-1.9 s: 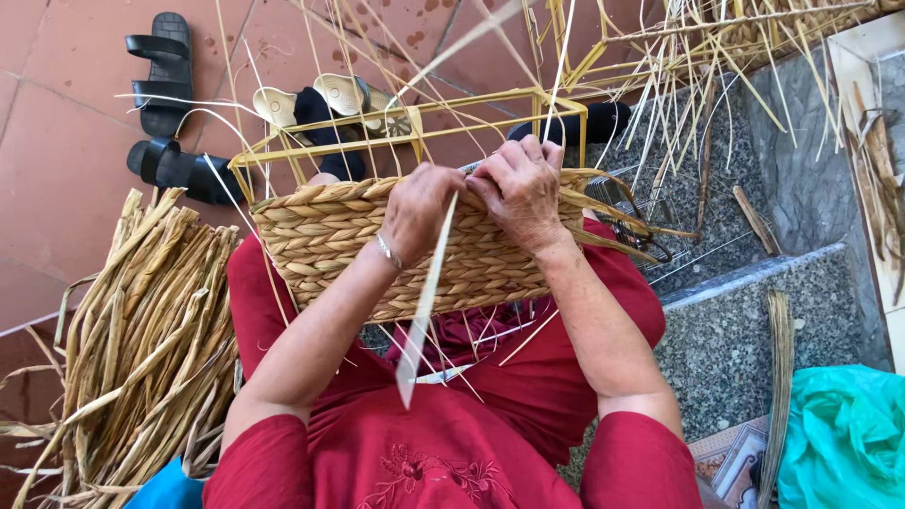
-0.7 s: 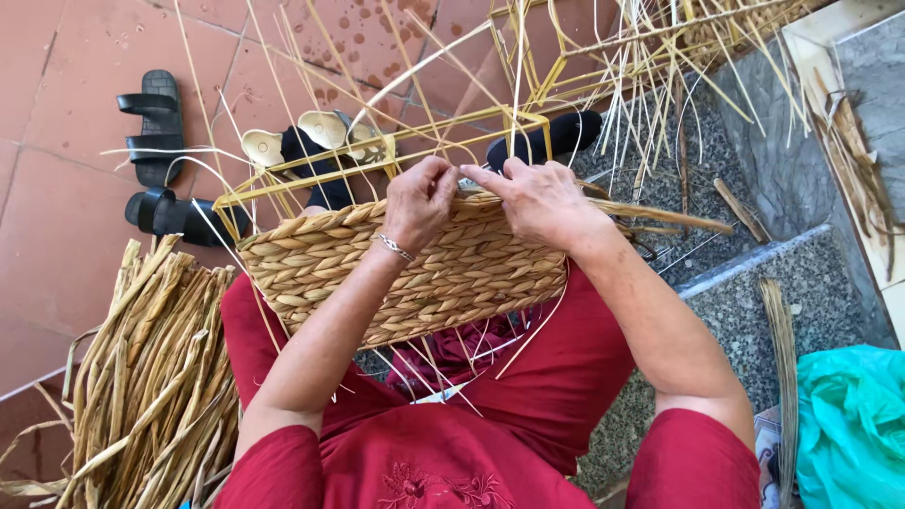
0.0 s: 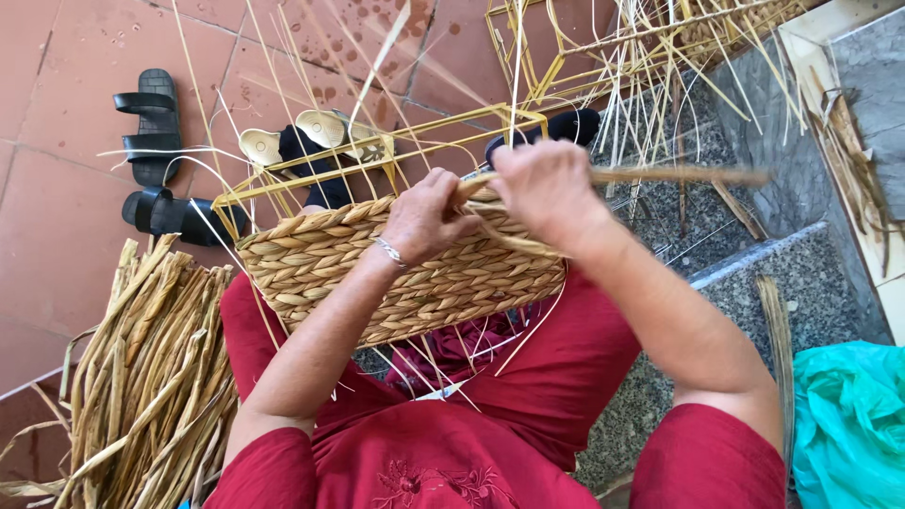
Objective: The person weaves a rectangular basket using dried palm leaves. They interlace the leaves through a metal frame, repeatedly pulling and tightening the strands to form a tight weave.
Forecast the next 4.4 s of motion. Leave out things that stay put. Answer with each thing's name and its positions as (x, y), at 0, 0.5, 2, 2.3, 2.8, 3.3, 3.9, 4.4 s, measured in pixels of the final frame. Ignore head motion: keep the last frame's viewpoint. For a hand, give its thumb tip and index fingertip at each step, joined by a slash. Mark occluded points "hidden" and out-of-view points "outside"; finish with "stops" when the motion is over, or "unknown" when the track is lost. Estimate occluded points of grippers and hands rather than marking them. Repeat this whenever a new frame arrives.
dried leaf weaving strands: (544, 191) (516, 190) (555, 180) (555, 215) (552, 198) (529, 196) (562, 196) (552, 195)
left hand: (471, 219)/(457, 195) (454, 193)/(453, 182) (482, 222)/(487, 164) (503, 207)/(484, 191) (470, 205)/(468, 198) (473, 185)/(468, 172) (483, 175)/(444, 144) (506, 165)/(495, 164)
right hand: (493, 185)/(507, 176) (489, 189)/(507, 172) (498, 183)/(507, 180) (520, 192)/(536, 184) (488, 180)/(517, 167) (516, 199)/(550, 198) (614, 203)/(633, 180) (544, 215)/(550, 200)

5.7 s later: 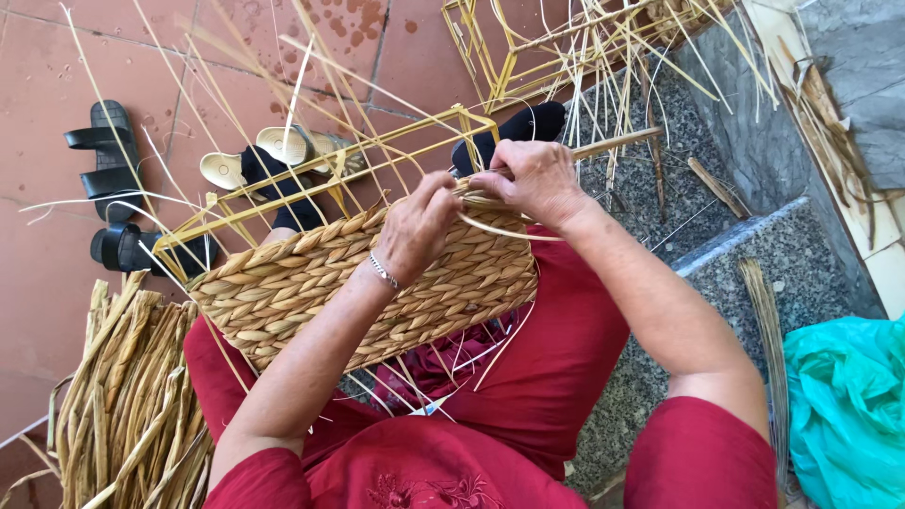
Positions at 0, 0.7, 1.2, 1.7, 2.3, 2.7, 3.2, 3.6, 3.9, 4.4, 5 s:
woven basket on metal frame: (356, 259) (353, 252) (353, 255) (352, 258) (348, 258) (347, 259) (348, 257) (338, 254) (347, 267) (338, 256) (349, 272)
dried leaf weaving strands: (523, 170) (551, 191) (562, 159) (524, 185) (519, 196) (543, 184) (520, 169) (477, 132) (495, 140) (496, 146) (512, 189)
left hand: (458, 206)/(451, 199) (463, 166)/(462, 153) (478, 205)/(491, 168) (487, 195)/(476, 160) (473, 168)/(462, 151) (482, 168)/(464, 147) (491, 175)/(490, 167) (485, 174)/(478, 159) (525, 185)/(505, 178) (475, 171)/(475, 167) (471, 191)/(466, 180)
right hand: (470, 182)/(497, 170) (512, 197)/(514, 189) (515, 155)/(519, 155) (518, 182)/(523, 159) (535, 203)/(546, 168) (544, 192)/(545, 176) (535, 163)/(536, 130) (493, 158)/(487, 142) (510, 142)/(514, 136) (523, 118)/(510, 129) (639, 188)/(641, 184)

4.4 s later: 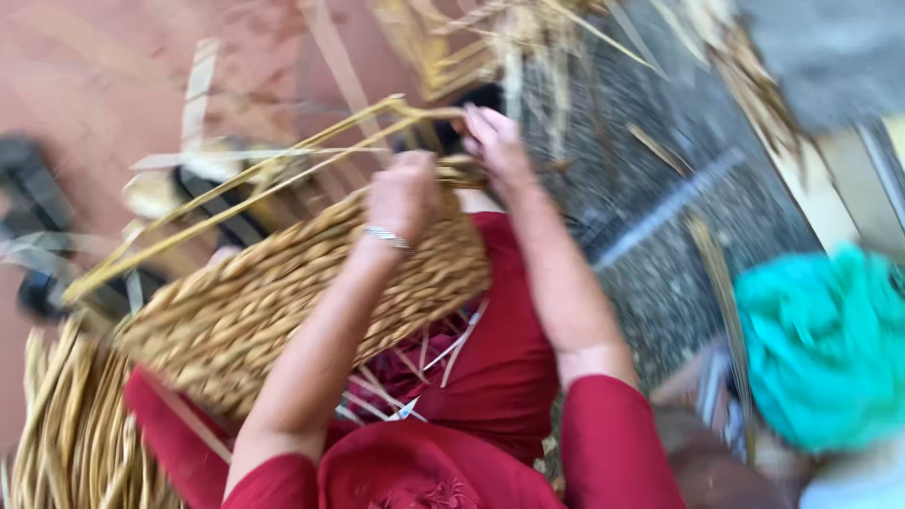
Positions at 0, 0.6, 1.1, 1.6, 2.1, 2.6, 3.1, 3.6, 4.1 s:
woven basket on metal frame: (297, 269) (308, 283) (308, 273) (302, 267) (299, 284) (320, 267) (321, 256) (333, 257) (342, 274)
dried leaf weaving strands: (445, 141) (464, 182) (463, 181) (470, 171) (478, 175) (498, 163) (486, 157) (504, 144) (491, 156)
thin pale strip: hidden hidden (556, 137) (645, 207) (487, 225) (599, 240) (625, 265) (638, 265) (501, 211)
left hand: (427, 168)/(427, 164) (423, 189)/(417, 178) (421, 198)/(411, 178) (450, 205)/(447, 179) (503, 231)/(511, 230) (493, 203)/(496, 174) (467, 179)/(481, 149) (472, 171)/(477, 158) (492, 160)/(497, 148)
right hand: (469, 111)/(458, 123) (595, 169)/(596, 166) (559, 170)/(562, 171) (637, 260)/(636, 250) (528, 328)/(525, 313) (583, 270)/(581, 266) (609, 290)/(609, 284) (615, 286)/(619, 279) (505, 193)/(506, 181)

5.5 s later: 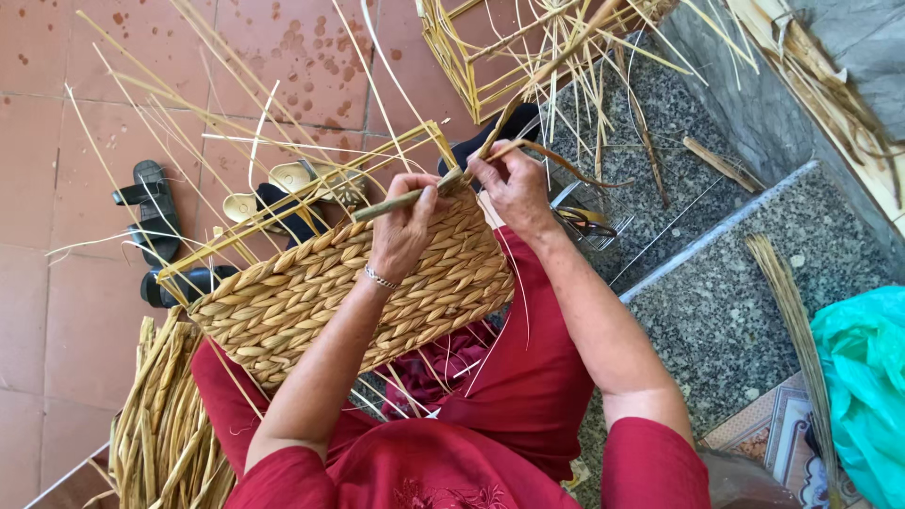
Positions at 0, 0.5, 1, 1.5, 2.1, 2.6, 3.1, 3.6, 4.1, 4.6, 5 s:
woven basket on metal frame: (346, 269) (346, 274) (353, 265) (345, 268) (345, 278) (339, 287) stops
dried leaf weaving strands: (460, 177) (461, 179) (467, 175) (459, 177) (451, 185) (452, 211) (449, 192) (448, 191) (436, 208) (410, 198) (398, 174)
left hand: (433, 190)/(435, 184) (450, 225)/(455, 203) (460, 148)/(438, 121) (442, 201)/(433, 174) (402, 240)/(405, 226) (444, 283)/(451, 260) (437, 215)/(441, 193) (443, 216)/(446, 205) (403, 211)/(395, 202) (390, 218)/(391, 215) (414, 215)/(414, 204)
right hand: (473, 164)/(477, 162) (459, 157)/(461, 145) (471, 136)/(452, 154) (470, 145)/(469, 141) (483, 141)/(476, 143) (463, 151)/(463, 148) (455, 170)/(448, 161) (449, 166)/(443, 159) (438, 159)/(438, 154) (440, 179)/(423, 172) (436, 174)/(431, 167)

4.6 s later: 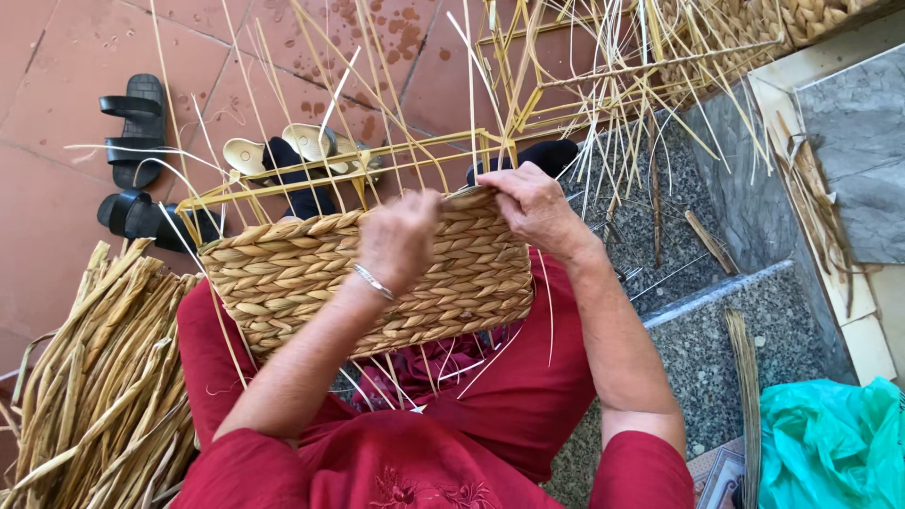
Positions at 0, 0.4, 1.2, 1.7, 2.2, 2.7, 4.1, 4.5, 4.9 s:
woven basket on metal frame: (362, 259) (363, 262) (367, 264) (375, 267) (414, 263) (415, 263) (400, 262) (399, 264) (406, 260)
dried leaf weaving strands: (460, 201) (458, 175) (476, 213) (485, 221) (496, 225) (504, 234) (487, 200) (484, 196) (500, 182)
long dried palm leaf: hidden hidden hidden hidden outside (69, 476) (323, 257) (331, 260) (345, 265)
left hand: (432, 213)/(434, 211) (460, 219)/(464, 208) (467, 232)/(470, 206) (408, 217)/(409, 203) (170, 328)/(168, 328) (188, 315)/(185, 312) (484, 226)/(490, 207) (475, 208)/(469, 156) (485, 198)/(488, 186)
right hand: (497, 193)/(483, 181) (493, 187)/(491, 179) (487, 187)/(485, 178) (498, 180)/(503, 169) (506, 190)/(512, 178) (515, 198)/(521, 190) (509, 184)/(501, 170) (517, 193)/(508, 180) (519, 181)/(513, 174)

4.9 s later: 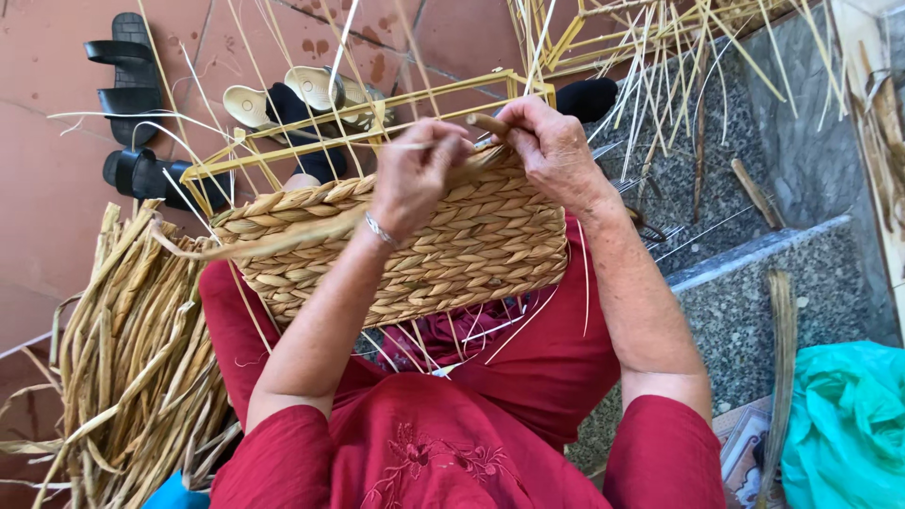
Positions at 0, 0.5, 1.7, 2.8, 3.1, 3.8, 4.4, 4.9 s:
dried leaf weaving strands: (484, 130) (454, 149) (454, 153) (449, 188) (447, 194) (436, 191) (424, 131) (431, 132)
long dried palm leaf: (318, 230) (348, 262) (334, 118) (278, 152) (310, 190) (316, 195) (307, 180) (320, 201)
left hand: (467, 149)/(470, 135) (451, 163)/(438, 143) (437, 166)/(441, 150) (419, 173)/(364, 95) (389, 196)/(368, 190) (425, 225)/(413, 208) (405, 145)/(399, 98) (406, 168)/(413, 170)
right hand: (505, 127)/(499, 119) (480, 148)/(482, 137) (483, 133)/(474, 122) (463, 150)/(455, 147) (446, 144)/(453, 142) (454, 141)/(433, 132) (457, 144)/(451, 134) (442, 146)/(437, 117)

